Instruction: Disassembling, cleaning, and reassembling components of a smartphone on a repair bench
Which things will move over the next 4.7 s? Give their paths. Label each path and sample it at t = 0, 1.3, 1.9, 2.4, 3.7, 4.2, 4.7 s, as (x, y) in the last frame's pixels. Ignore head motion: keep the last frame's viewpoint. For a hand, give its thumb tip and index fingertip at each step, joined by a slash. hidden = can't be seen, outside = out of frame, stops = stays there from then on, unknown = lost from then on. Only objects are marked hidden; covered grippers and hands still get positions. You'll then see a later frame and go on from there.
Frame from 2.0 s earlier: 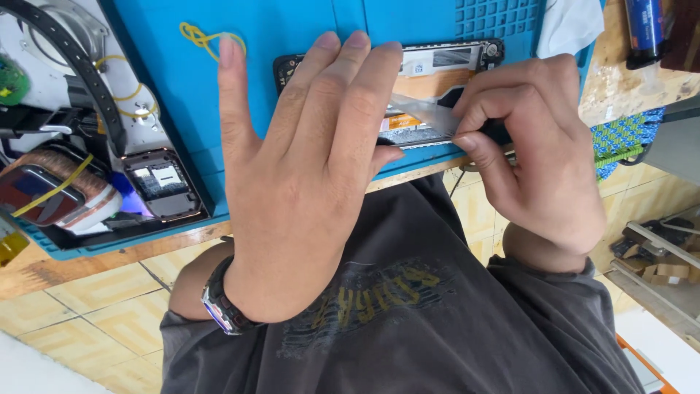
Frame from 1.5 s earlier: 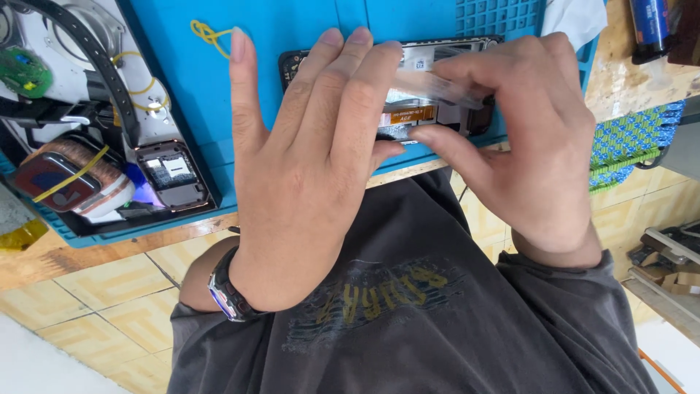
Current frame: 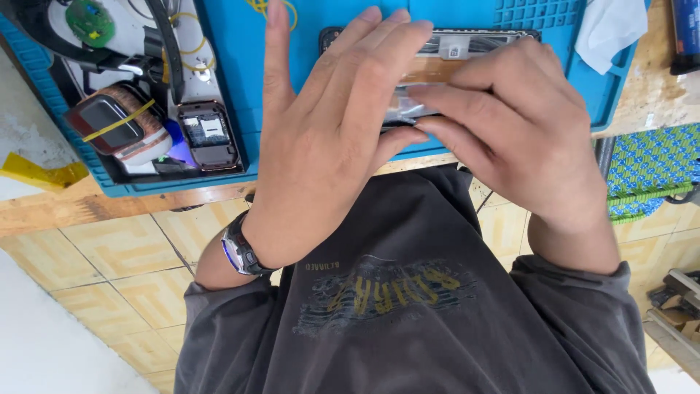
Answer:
opened smartphone chassis: (429, 74) (431, 70) (419, 70) (416, 70) (422, 79) (415, 84) (417, 84)
clear plastic film: (409, 106) (445, 121) (431, 45) (415, 44) (420, 47) (424, 45) (444, 44)
left hand: (442, 116)/(417, 36) (406, 97)/(415, 121) (415, 112)/(418, 123) (420, 112)/(414, 130) (413, 111)/(403, 142) (396, 121)/(391, 158) (404, 118)/(395, 152)
right hand: (422, 126)/(419, 87) (454, 144)/(446, 129) (451, 33)/(454, 37) (465, 15)/(462, 34) (457, 19)/(474, 33) (458, 16)/(500, 29) (483, 55)/(514, 28)

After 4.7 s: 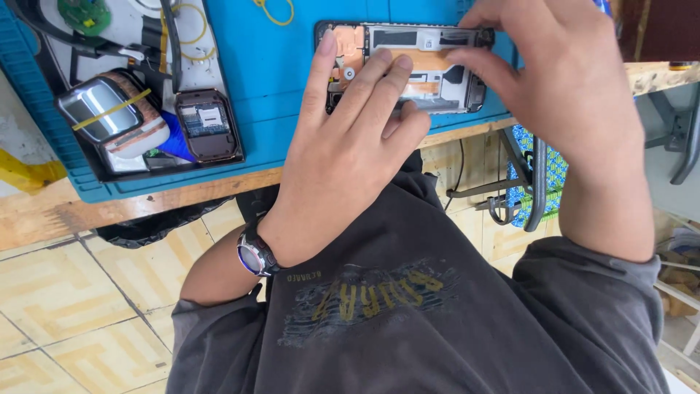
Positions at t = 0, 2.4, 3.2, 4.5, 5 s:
white battery with yellow edges: hidden (578, 113) (499, 96) (479, 114) (436, 64)
left hand: (400, 96)/(395, 126) (450, 291)/(427, 210) (412, 144)/(401, 121) (368, 132)/(407, 104) (392, 138)/(403, 113)
right hand: (454, 47)/(478, 22) (602, 123)/(688, 64) (536, 96)/(532, 91) (524, 145)/(470, 113) (430, 112)/(409, 59)

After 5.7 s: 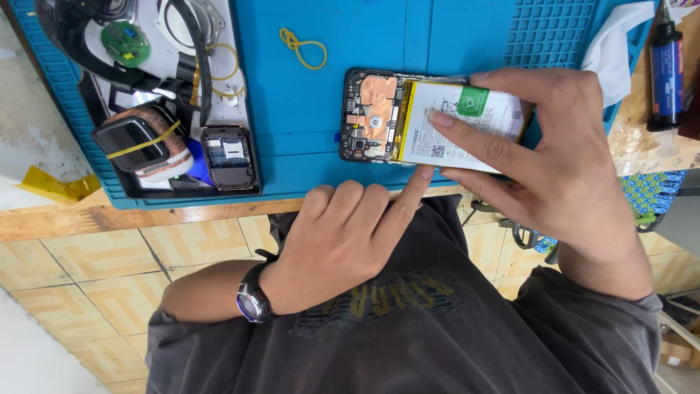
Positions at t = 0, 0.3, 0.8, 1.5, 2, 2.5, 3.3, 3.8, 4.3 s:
left hand: (402, 197)/(423, 167) (393, 200)/(421, 173) (406, 165)/(382, 66) (396, 125)/(391, 74) (399, 140)/(388, 74) (387, 109)/(387, 81) (403, 147)/(391, 68) (451, 82)/(445, 79) (472, 79)/(465, 82)

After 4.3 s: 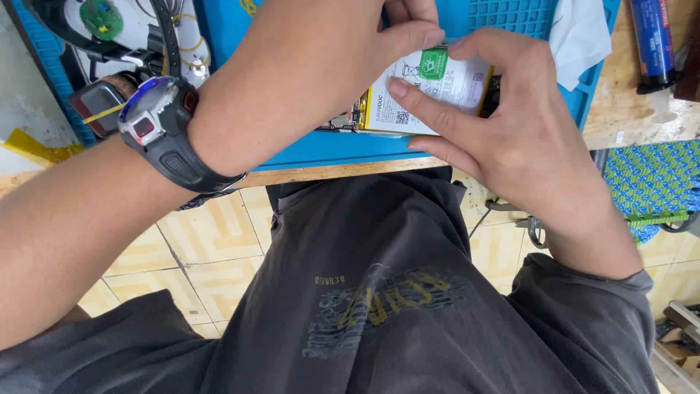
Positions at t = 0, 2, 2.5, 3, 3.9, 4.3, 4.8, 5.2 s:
left hand: (427, 31)/(422, 37) (389, 25)/(390, 54) unknown
right hand: (417, 140)/(403, 82) (404, 153)/(398, 85) (407, 105)/(402, 98) (393, 161)/(410, 99) (422, 166)/(419, 118) (415, 169)/(420, 125) (439, 176)/(437, 121) (421, 167)/(440, 95)

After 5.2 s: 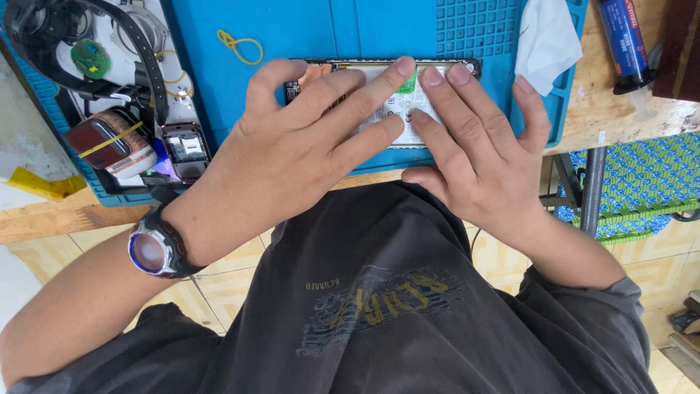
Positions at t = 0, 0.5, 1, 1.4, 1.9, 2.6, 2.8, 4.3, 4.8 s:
opened smartphone chassis: (385, 103) (385, 103) (380, 105) (381, 104) (361, 111) (372, 110) (372, 108) (337, 90) (337, 90)
left hand: (363, 112)/(383, 119) (371, 112)/(388, 109) (358, 199)/(367, 158) (358, 188)/(344, 162) outside (341, 248)/(330, 236) (332, 229)/(341, 217) (318, 228)/(346, 147) (297, 229)/(330, 141)
right hand: (402, 183)/(416, 112) (409, 165)/(426, 99) (416, 203)/(409, 136) (415, 217)/(413, 125) (381, 196)/(381, 99) (369, 159)/(364, 63) (366, 166)/(391, 62) unknown

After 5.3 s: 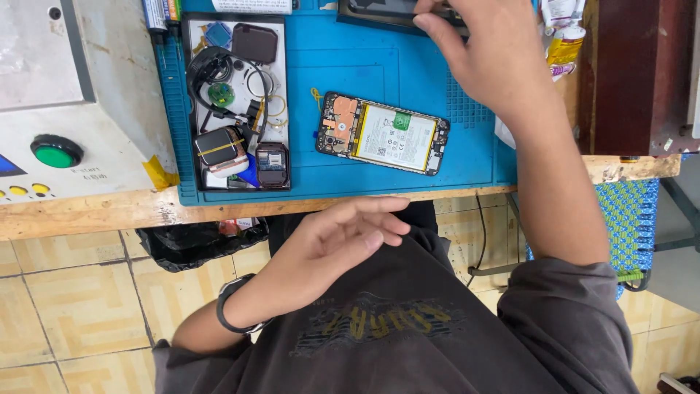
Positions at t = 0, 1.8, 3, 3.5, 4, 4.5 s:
black phone midframe: (394, 8) (399, 47) hidden (482, 44) (462, 54) (475, 64)
left hand: (379, 234)/(404, 201) (384, 69)/(392, 40) (350, 93)/(369, 66) (359, 109)/(358, 77) (374, 56)/(374, 19) (419, 23)/(424, 17)
right hand: (425, 14)/(428, 10) (427, 49)/(429, 41) unknown

